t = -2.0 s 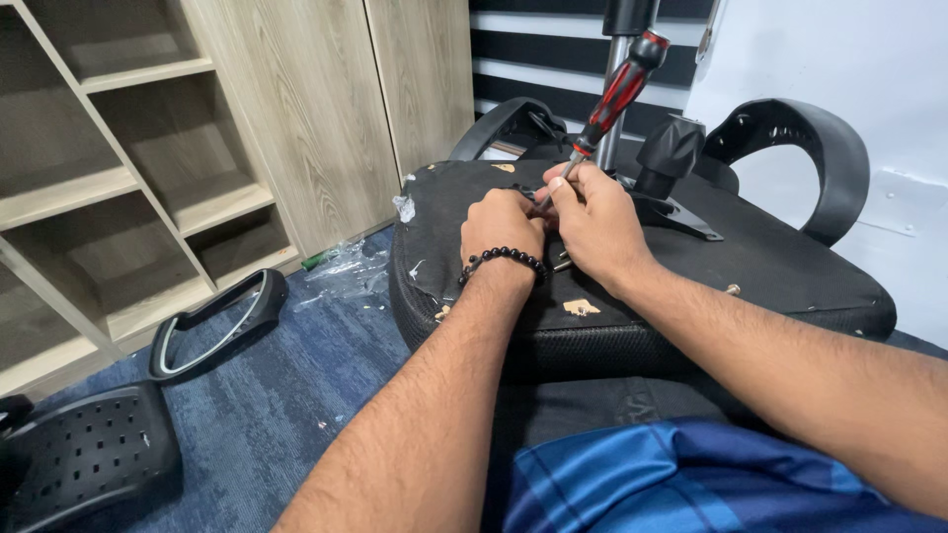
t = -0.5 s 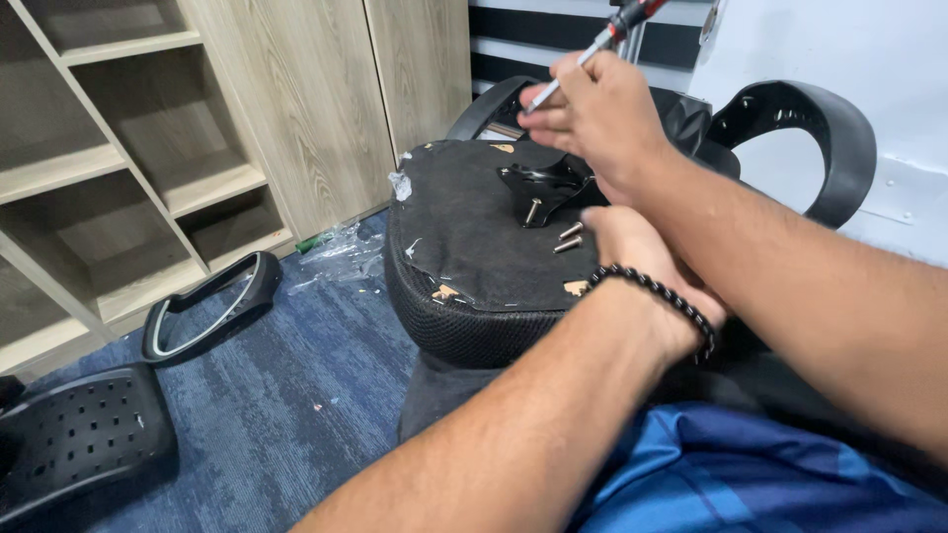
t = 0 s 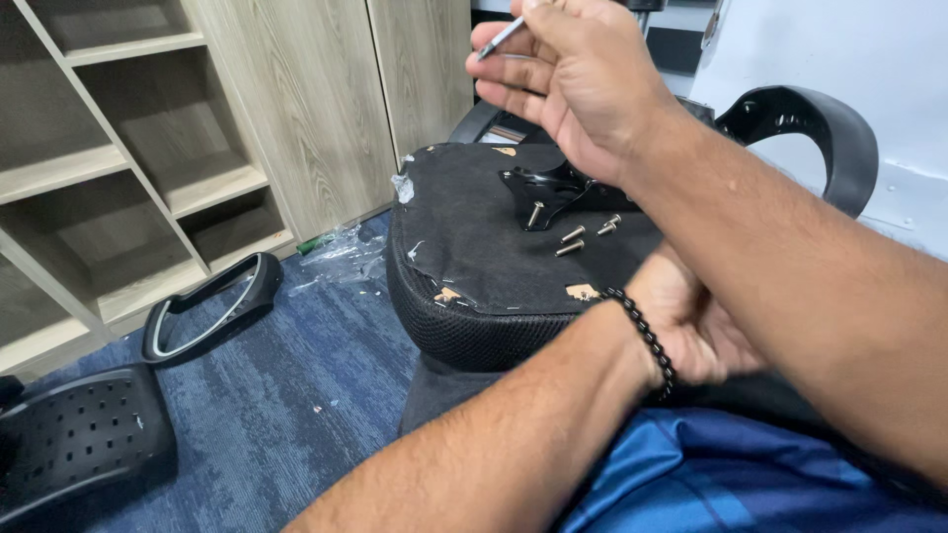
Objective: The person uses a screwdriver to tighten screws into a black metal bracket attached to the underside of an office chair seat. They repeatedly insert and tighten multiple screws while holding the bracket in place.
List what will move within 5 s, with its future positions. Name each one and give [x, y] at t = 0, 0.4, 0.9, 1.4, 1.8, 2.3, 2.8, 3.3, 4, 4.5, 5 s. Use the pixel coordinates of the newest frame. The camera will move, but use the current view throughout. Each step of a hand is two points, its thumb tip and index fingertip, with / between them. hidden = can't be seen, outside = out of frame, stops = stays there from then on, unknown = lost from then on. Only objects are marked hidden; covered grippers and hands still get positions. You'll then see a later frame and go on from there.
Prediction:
red and black screwdriver: [511, 30] outside outside outside [501, 30] [554, 2] [729, 30] [669, 118] [626, 114] [619, 116] [598, 110]
left hand: [742, 219]/[826, 279] [694, 189]/[805, 250] [689, 169]/[796, 257] [696, 181]/[825, 289] [715, 197]/[790, 257] [722, 206]/[802, 302] [574, 127]/[562, 149] [535, 225]/[534, 210] [542, 203]/[528, 196] [540, 206]/[539, 196] [543, 205]/[541, 203]
right hand: outside/[507, 19] [523, 13]/[506, 36] [516, 3]/[500, 27] [526, 7]/[507, 29] outside/[503, 20] [527, 8]/[512, 38] [655, 51]/[634, 60] [608, 156]/[593, 159] [572, 152]/[557, 160] [566, 158]/[557, 170] [555, 163]/[561, 174]

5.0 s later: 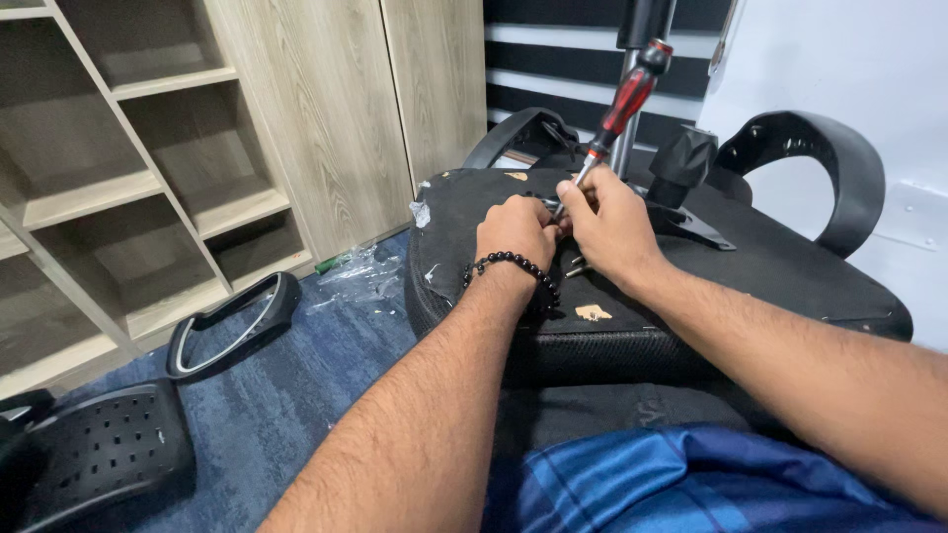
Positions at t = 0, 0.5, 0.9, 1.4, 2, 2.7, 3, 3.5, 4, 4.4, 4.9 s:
red and black screwdriver: [604, 139] [587, 139] [600, 131] [604, 138] [583, 131] [605, 140] [588, 133] [583, 134] [587, 130] [583, 127] [539, 133]
right hand: [564, 189]/[570, 199] [548, 186]/[548, 204] [557, 178]/[555, 205] [564, 190]/[556, 178] [560, 189]/[549, 191] [569, 189]/[554, 186] [559, 188]/[546, 193] [554, 190]/[560, 204] [555, 191]/[555, 202] [559, 152]/[559, 146] [536, 135]/[516, 116]

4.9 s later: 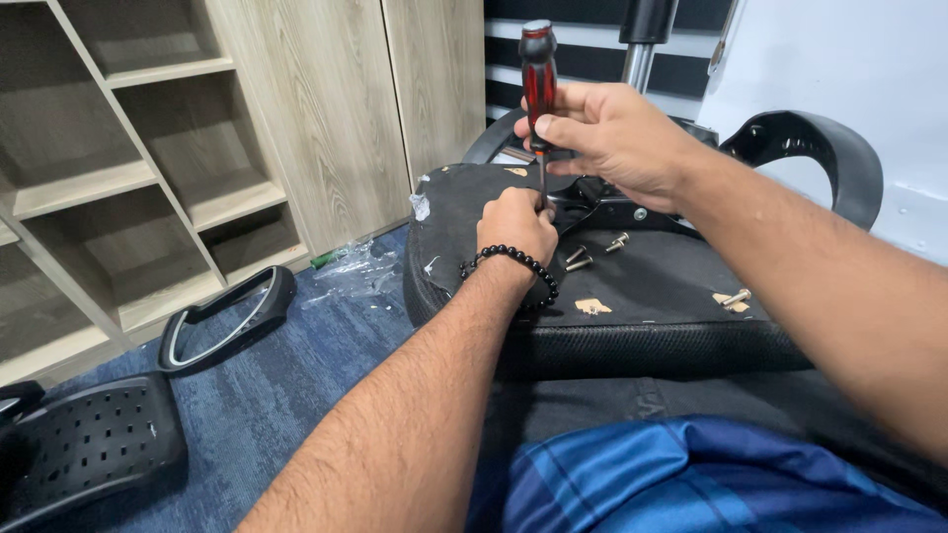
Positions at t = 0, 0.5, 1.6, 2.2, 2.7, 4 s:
red and black screwdriver: [541, 126] [538, 118] [564, 114] [649, 75] [620, 176] [587, 211]
left hand: [551, 211]/[548, 210] [562, 220]/[550, 213] [552, 216]/[553, 210] [562, 230]/[550, 224] [564, 231]/[554, 232] [509, 188]/[493, 200]
right hand: [538, 128]/[518, 108] [521, 130]/[532, 111] [541, 126]/[556, 120] [630, 78]/[625, 80] [598, 179]/[611, 181] [571, 226]/[589, 206]

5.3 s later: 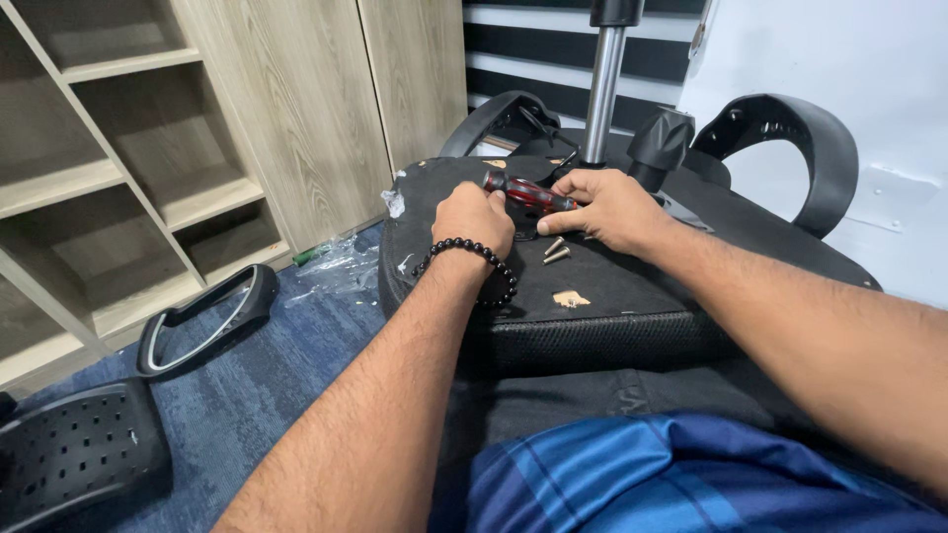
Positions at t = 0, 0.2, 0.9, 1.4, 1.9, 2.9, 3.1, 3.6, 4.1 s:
red and black screwdriver: [560, 204] [558, 204] [581, 163] [603, 105] [580, 110] [529, 106] [529, 107] [537, 115] [544, 116]
left hand: [500, 195]/[486, 207] [500, 194]/[489, 205] [530, 212]/[519, 209] [531, 224]/[527, 213] [518, 225]/[514, 200] [536, 212]/[533, 204] [541, 215]/[523, 205] [537, 214]/[528, 207] [531, 212]/[524, 207]
right hand: [544, 231]/[550, 211] [542, 231]/[548, 211] [563, 180]/[566, 165] [586, 105]/[580, 123] [565, 107]/[555, 136] [523, 107]/[533, 107] [526, 112]/[522, 115] [536, 128]/[531, 114] [531, 163]/[518, 165]

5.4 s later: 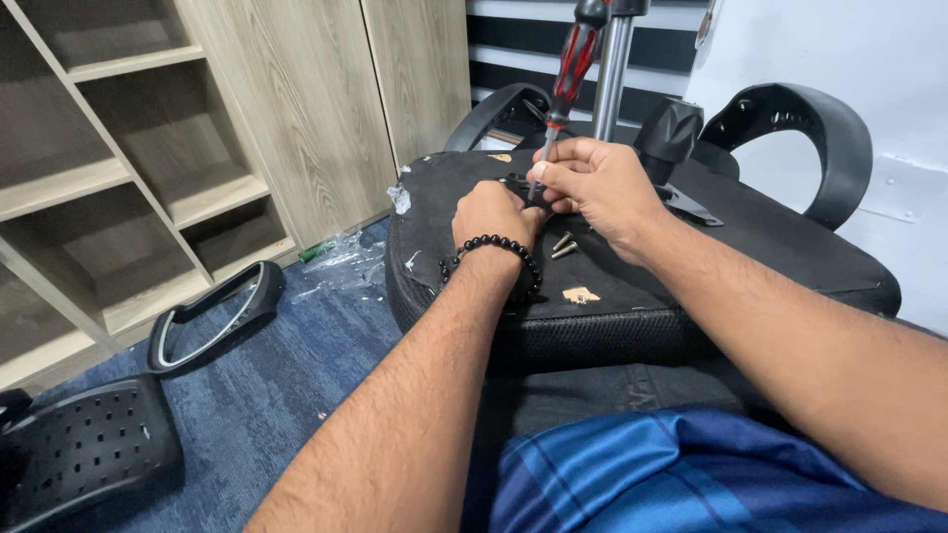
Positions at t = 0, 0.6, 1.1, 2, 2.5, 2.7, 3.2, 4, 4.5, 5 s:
red and black screwdriver: [560, 110] [590, 121] [563, 114] [544, 103] [583, 130] [583, 126] [574, 114] [523, 111] [569, 112] [564, 110]
left hand: [541, 215]/[522, 213] [539, 219]/[533, 213] [533, 199]/[521, 201] [532, 200]/[527, 197] [528, 203]/[527, 204] [526, 203]/[528, 201] [532, 201]/[532, 196] [530, 212]/[528, 210] [533, 213]/[535, 207] [529, 212]/[527, 201]
right hand: [537, 174]/[533, 163] [541, 173]/[527, 167] [529, 173]/[527, 190] [528, 173]/[527, 173] [538, 177]/[522, 166] [540, 172]/[529, 165] [540, 166]/[531, 163] [515, 174]/[527, 182] [547, 164]/[533, 167] [536, 168]/[535, 176]

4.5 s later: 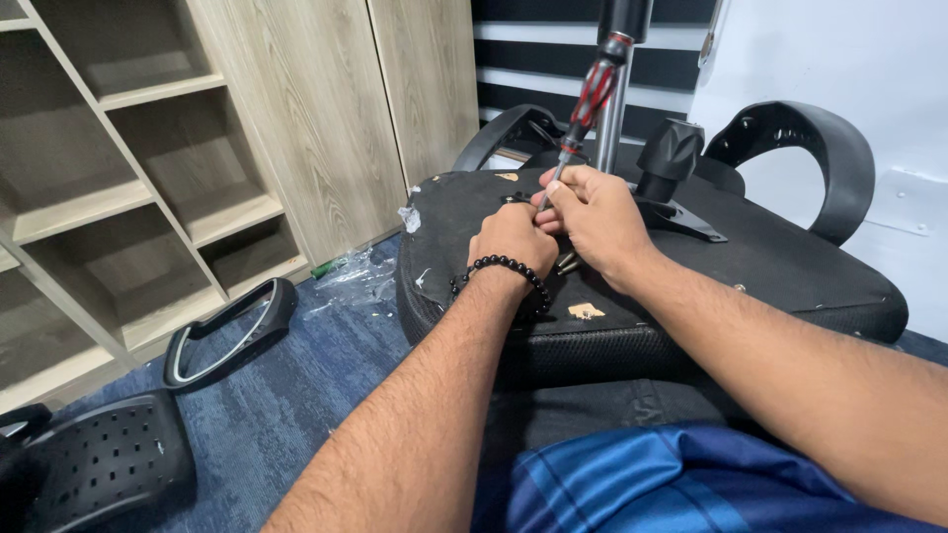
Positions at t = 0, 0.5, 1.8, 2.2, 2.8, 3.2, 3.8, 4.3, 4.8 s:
red and black screwdriver: [575, 135] [570, 133] [559, 135] [576, 133] [569, 132] [577, 137] [590, 151] [605, 146] [578, 141]
left hand: [541, 230]/[543, 224] [537, 230]/[535, 219] [541, 222]/[538, 223] [539, 221]/[541, 217] [543, 229]/[513, 224] [546, 224]/[526, 222] [548, 224]/[530, 223] [544, 232]/[517, 228] [543, 229]/[538, 236]
right hand: [554, 184]/[541, 187] [544, 188]/[543, 195] [542, 182]/[536, 193] [546, 185]/[539, 183] [540, 192]/[542, 188] [543, 191]/[537, 182] [544, 188]/[533, 201] [555, 186]/[544, 193] [533, 189]/[542, 208]

